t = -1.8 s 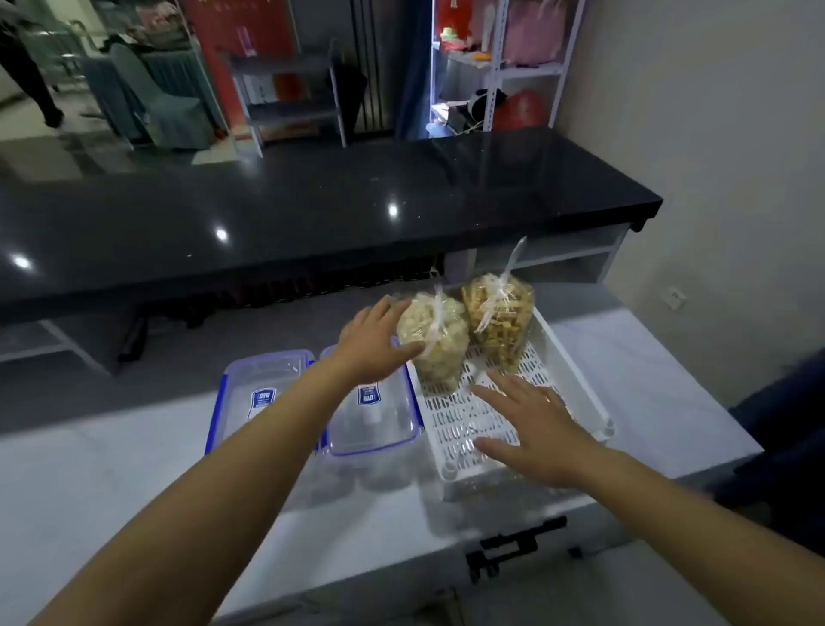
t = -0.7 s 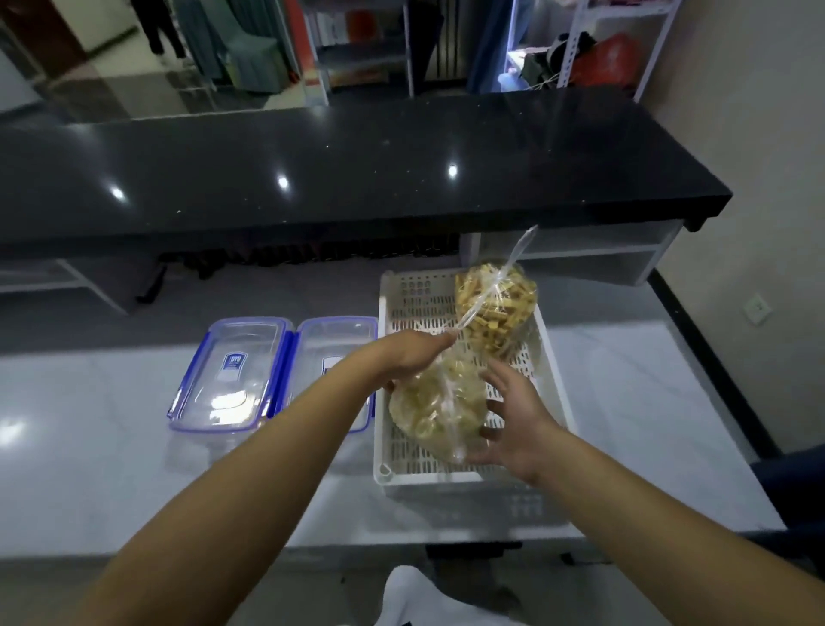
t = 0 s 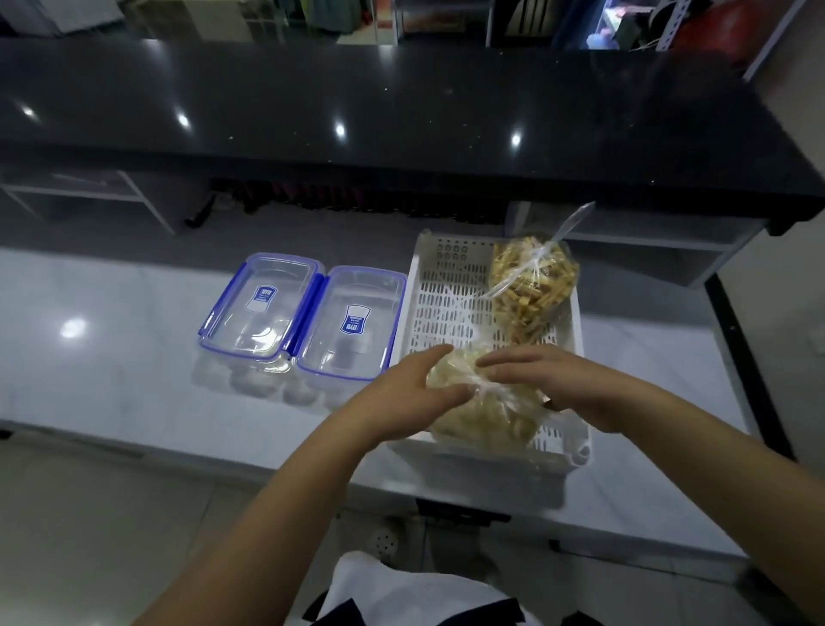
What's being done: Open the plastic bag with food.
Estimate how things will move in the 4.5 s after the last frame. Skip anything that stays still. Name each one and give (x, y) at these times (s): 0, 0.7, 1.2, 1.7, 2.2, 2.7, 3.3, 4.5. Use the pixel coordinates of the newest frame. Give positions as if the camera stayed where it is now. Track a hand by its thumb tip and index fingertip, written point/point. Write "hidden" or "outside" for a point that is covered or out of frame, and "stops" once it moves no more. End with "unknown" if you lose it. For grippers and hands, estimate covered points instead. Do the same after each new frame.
plastic bag of white food chunks: (490, 407) (503, 404) (485, 398) (485, 399) (492, 402) (477, 385) (482, 372) (492, 383)
left hand: (475, 384)/(453, 336) (473, 385)/(472, 375) (429, 397)/(425, 392) (468, 352)/(478, 347) (516, 366)/(520, 340) (451, 303)/(445, 295) (423, 251)/(440, 229) (414, 171)/(445, 162)
right hand: (483, 368)/(471, 361) (505, 375)/(500, 374) (539, 386)/(530, 378) (531, 366)/(541, 373) (592, 331)/(580, 328) (627, 301)/(608, 315) (687, 248)/(646, 239) (679, 251)/(672, 246)

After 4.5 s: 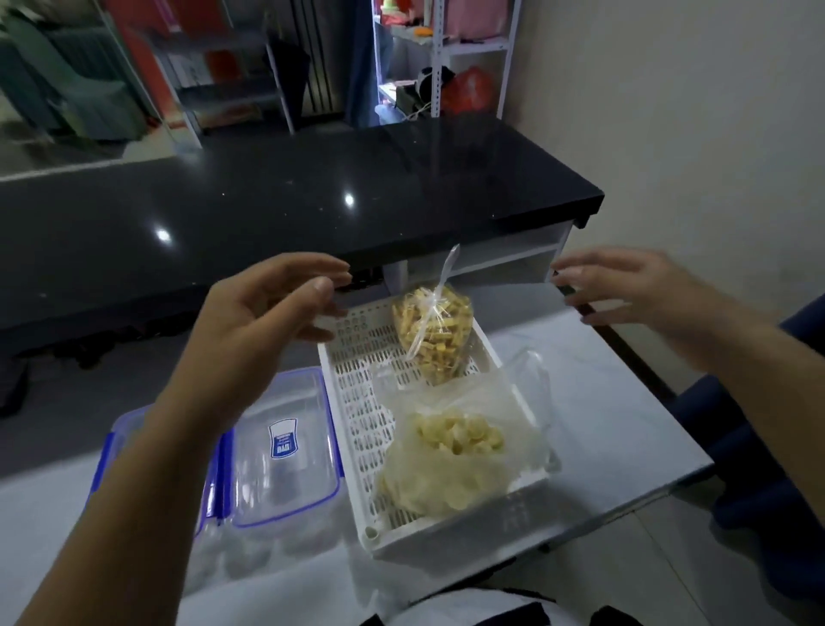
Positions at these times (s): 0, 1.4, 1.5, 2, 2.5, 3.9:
plastic bag of yellow food strips: (434, 329) (415, 338) (415, 342) (403, 349) stops
left hand: (327, 282)/(349, 263) (409, 353)/(397, 327) (407, 349)/(395, 323) (406, 331)/(399, 319) (395, 323)/(393, 318) (328, 266)/(330, 240)
right hand: (558, 272)/(546, 267) (442, 347)/(399, 310) (435, 328)/(407, 305) (420, 321)/(413, 320) (433, 303)/(431, 306) (457, 242)/(470, 243)

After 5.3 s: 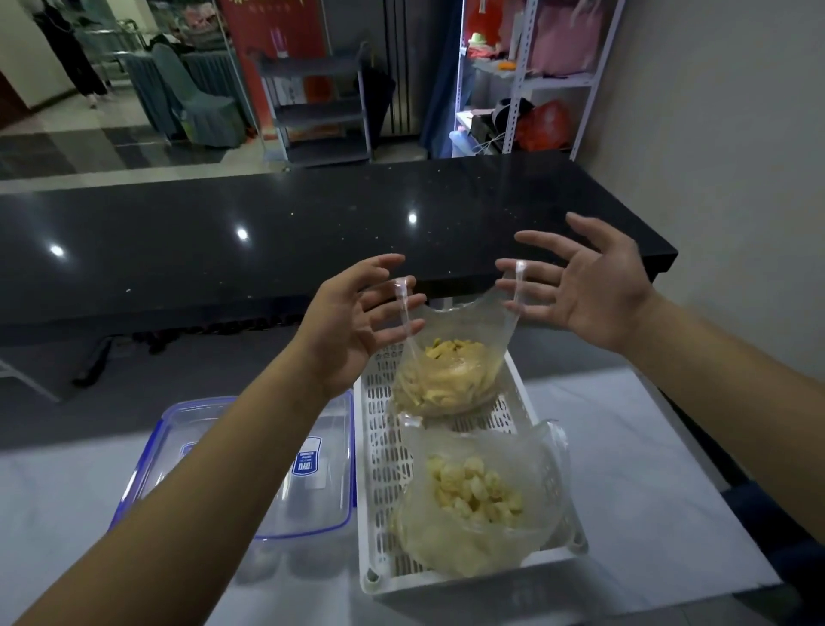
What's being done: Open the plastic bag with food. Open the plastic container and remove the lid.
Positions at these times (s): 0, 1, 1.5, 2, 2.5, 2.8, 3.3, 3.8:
plastic bag of yellow food strips: (451, 365) (384, 390) stops
clear lid with blue rim: (174, 445) (174, 445) (174, 445) (174, 445) (174, 445) (175, 473) (20, 551) outside
clear container with blue latches: (170, 462) (170, 462) (170, 462) (170, 462) (170, 462) (173, 496) (8, 572) outside
left hand: (388, 279)/(406, 267) (308, 568)/(253, 504) outside outside (86, 575)/(79, 508) (110, 494)/(115, 458) outside outside
right hand: (563, 223)/(518, 242) (405, 517)/(339, 403) outside outside (150, 497)/(191, 439) (135, 508)/(177, 447) outside/(23, 518) outside

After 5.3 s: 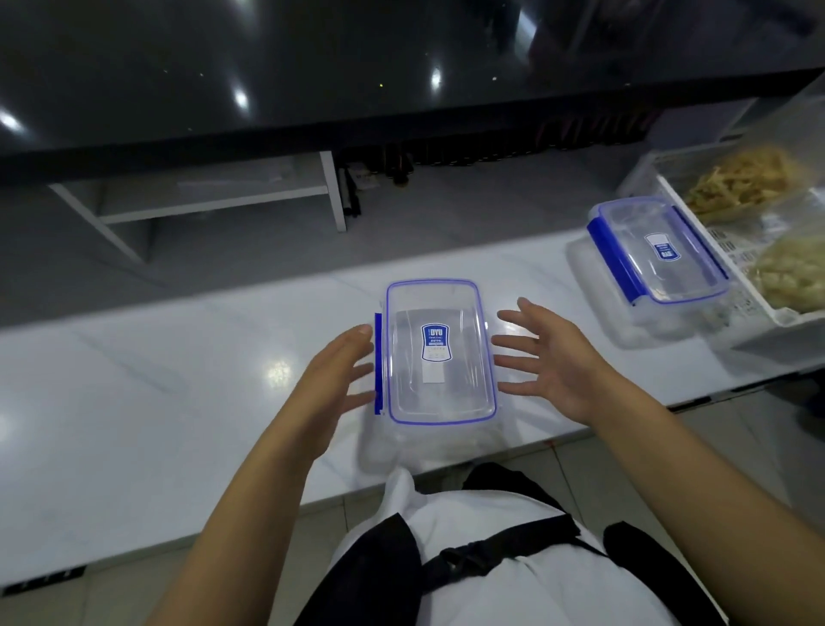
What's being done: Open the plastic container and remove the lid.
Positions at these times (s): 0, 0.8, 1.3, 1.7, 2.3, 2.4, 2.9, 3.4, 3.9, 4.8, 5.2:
clear lid with blue rim: (437, 348) (531, 313) (398, 327) (301, 387) (297, 394) stops
clear container with blue latches: (434, 368) (434, 368) (434, 368) (434, 368) (434, 368) (434, 368) (524, 318) (496, 303) (460, 279) (443, 279) (443, 279)
clear lid with blue rim: (660, 248) (660, 248) (660, 248) (660, 248) (660, 248) (660, 248) (660, 248) (659, 248) (654, 255) (627, 336) (629, 334)
clear container with blue latches: (652, 267) (652, 267) (652, 267) (652, 267) (652, 267) (652, 267) (652, 267) (647, 266) (645, 274) (619, 350) (621, 348)
left hand: (370, 327)/(371, 326) (492, 287)/(491, 288) (359, 324)/(352, 314) (247, 370)/(255, 373) (337, 361)/(303, 319) (421, 378)/(388, 316) (586, 403)/(568, 326) (576, 346)/(551, 294) (579, 316)/(554, 270) (608, 356)/(566, 335) (580, 364)/(560, 337)
right hand: (515, 306)/(496, 318) (588, 264)/(572, 277) (445, 267)/(438, 271) (323, 326)/(331, 349) (417, 355)/(419, 298) (484, 355)/(492, 300) (646, 398)/(667, 353) (643, 289)/(645, 246) (622, 262)/(613, 224) (673, 332)/(654, 305) (674, 333)/(654, 308)

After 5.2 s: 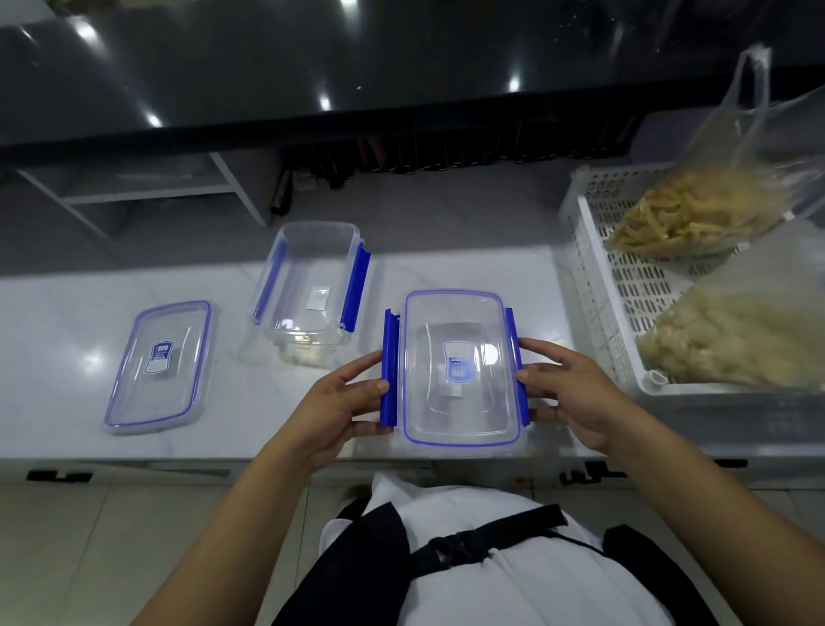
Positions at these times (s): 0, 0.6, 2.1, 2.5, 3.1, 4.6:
clear lid with blue rim: (458, 367) (450, 364) (247, 332) (122, 359) (150, 360) (151, 357)
clear container with blue latches: (455, 381) (451, 361) stops
left hand: (388, 387)/(388, 356) (355, 355)/(362, 337) (188, 322)/(208, 299) (65, 336)/(91, 335) (107, 349)/(126, 341) (561, 595)/(571, 498)
right hand: (516, 376)/(508, 344) (533, 321)/(527, 317) (281, 294)/(286, 280) (109, 327)/(151, 311) (147, 373)/(177, 339) outside/(765, 583)

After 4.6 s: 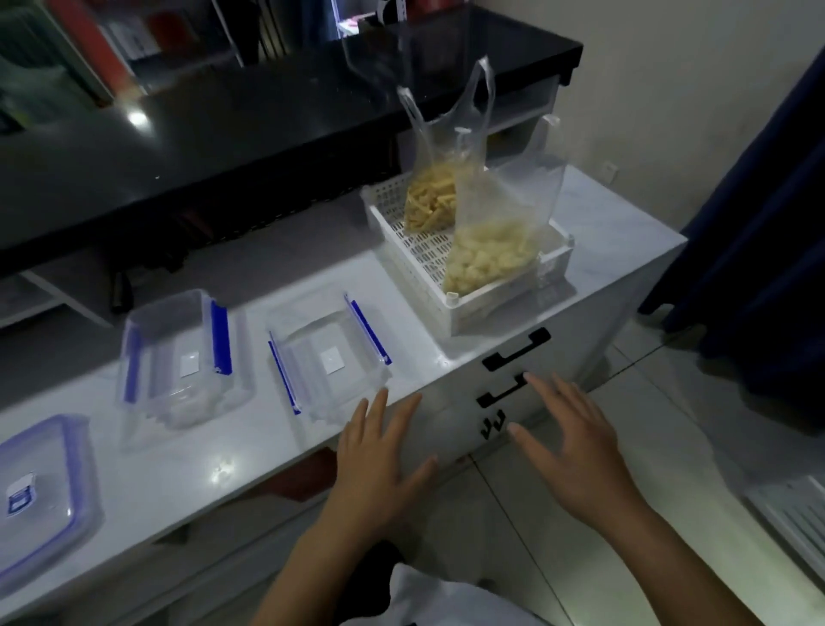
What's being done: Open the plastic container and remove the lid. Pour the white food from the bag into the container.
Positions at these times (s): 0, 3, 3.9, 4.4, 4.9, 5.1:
plastic bag of white food chunks: (496, 245) (375, 378) (376, 309) (388, 312) (404, 317) (402, 320)
left hand: (436, 453)/(415, 386) (78, 200)/(84, 179) (178, 270)/(180, 245) (209, 288)/(207, 272) (246, 317)/(246, 305) (247, 324)/(245, 311)
right hand: (510, 425)/(525, 369) (416, 376)/(384, 406) (401, 278)/(379, 270) (403, 282)/(396, 275) (412, 281)/(406, 273) (410, 279)/(406, 272)

